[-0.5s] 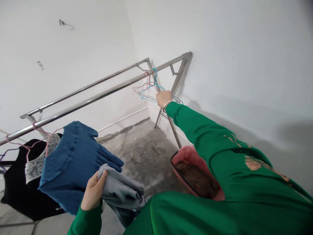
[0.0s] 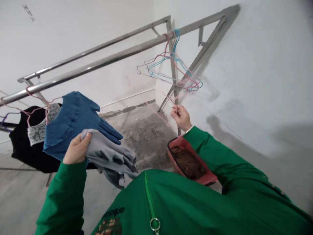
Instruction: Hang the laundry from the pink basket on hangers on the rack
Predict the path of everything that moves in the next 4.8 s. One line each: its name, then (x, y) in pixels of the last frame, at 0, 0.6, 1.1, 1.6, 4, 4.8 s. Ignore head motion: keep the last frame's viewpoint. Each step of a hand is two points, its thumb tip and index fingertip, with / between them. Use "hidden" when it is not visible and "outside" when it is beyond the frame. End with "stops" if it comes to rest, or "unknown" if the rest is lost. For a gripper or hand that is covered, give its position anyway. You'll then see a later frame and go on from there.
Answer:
light grey shirt: (110, 157) (113, 135) (131, 145) (126, 138) (133, 149) (130, 142)
pink wire hanger: (159, 101) (151, 139) (141, 135) (136, 112) (113, 135) (113, 129)
left hand: (96, 130)/(91, 135) (102, 113)/(100, 114) (128, 128)/(127, 129) (115, 119)/(117, 111) (94, 144)/(94, 135) (88, 142)/(90, 135)
right hand: (171, 110)/(171, 109) (159, 135)/(157, 136) (136, 129)/(139, 133) (150, 131)/(151, 131) (159, 118)/(158, 121) (164, 118)/(164, 121)

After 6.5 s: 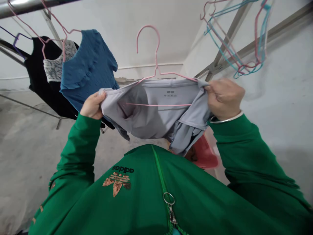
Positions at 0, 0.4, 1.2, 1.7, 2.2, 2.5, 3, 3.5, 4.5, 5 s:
light grey shirt: (156, 114) (170, 117) (170, 119) (171, 121) (170, 119) (166, 119) (164, 114) (165, 110) (158, 110) (159, 111)
pink wire hanger: (156, 85) (169, 97) (175, 101) (173, 103) (173, 102) (170, 102) (162, 92) (162, 91) (151, 92) (155, 96)
left hand: (109, 93)/(112, 94) (129, 112)/(128, 114) (122, 109)/(120, 111) (130, 101)/(130, 103) (135, 103)/(139, 101) (122, 104)/(127, 105) (125, 94)/(127, 85) (142, 100)/(137, 83) (140, 86)/(138, 88) (142, 89)/(141, 90)
right hand: (206, 88)/(202, 92) (218, 103)/(215, 102) (224, 110)/(221, 107) (224, 110)/(219, 107) (222, 110)/(217, 108) (219, 109)/(214, 107) (211, 102)/(203, 102) (206, 101)/(199, 101) (193, 101)/(189, 101) (189, 102)/(185, 103)

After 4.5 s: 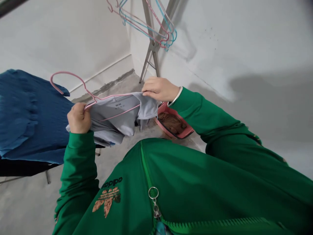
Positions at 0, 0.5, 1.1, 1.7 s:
light grey shirt: (120, 117) (121, 117) (128, 115) (131, 124)
pink wire hanger: (103, 106) (109, 108) (118, 93) (107, 105)
left hand: (89, 106)/(90, 109) (93, 107)/(95, 108) (86, 123)/(88, 114) (99, 140)/(101, 136)
right hand: (142, 94)/(141, 94) (138, 97)/(138, 98) (150, 83)/(151, 86) (128, 109)/(131, 109)

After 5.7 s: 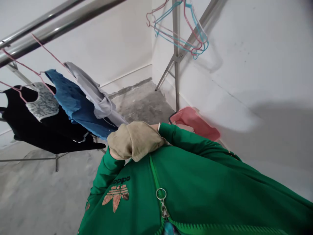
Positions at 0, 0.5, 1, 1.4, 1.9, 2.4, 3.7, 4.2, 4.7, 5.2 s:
khaki shirt: (134, 140) (136, 131) (137, 122) (151, 110) (153, 124) (145, 124) (158, 130) (155, 128) (154, 130) (163, 124)
pink wire hanger: (179, 23) (179, 23) (179, 23) (179, 23) (179, 23) (179, 23) (179, 23) (179, 23) (174, 4) (158, 108)

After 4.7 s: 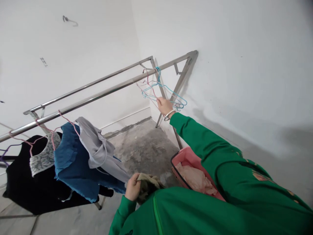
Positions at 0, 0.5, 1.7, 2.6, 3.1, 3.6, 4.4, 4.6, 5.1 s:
khaki shirt: (148, 186) (155, 182) hidden (152, 179) (150, 176) (138, 181) (149, 178) (145, 178) (143, 179)
pink wire hanger: (153, 91) (150, 161) (169, 151) (158, 174) (154, 164) (152, 164) (142, 166) stops
left hand: (139, 181)/(144, 178) (149, 174)/(155, 171) unknown
right hand: (157, 101)/(156, 103) (153, 176)/(148, 162) (173, 155)/(169, 151) (154, 172)/(159, 177) (165, 163)/(163, 158) (156, 185)/(146, 176) (170, 165)/(166, 156) (172, 171)/(165, 154) (173, 169)/(165, 160)

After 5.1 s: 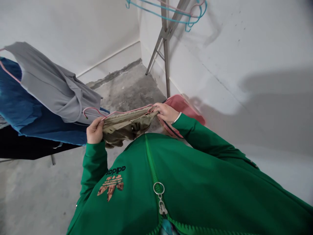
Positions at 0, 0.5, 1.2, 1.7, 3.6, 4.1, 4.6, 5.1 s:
khaki shirt: (128, 126) (124, 123) (131, 119) (135, 121) (134, 119) (144, 114) (140, 119) (133, 116)
pink wire hanger: (121, 115) (117, 114) (121, 114) (128, 109) (124, 108) (130, 100) (133, 101) (94, 64)
left hand: (104, 120)/(104, 119) (102, 119)/(104, 116) (114, 120)/(111, 110) (108, 128)/(106, 115) unknown
right hand: (157, 115)/(151, 107) (156, 120)/(150, 106) (144, 110)/(146, 111) (152, 104)/(151, 105) (162, 103)/(158, 101) (175, 89)/(172, 92) (174, 99)/(172, 100) (149, 73)/(149, 80)

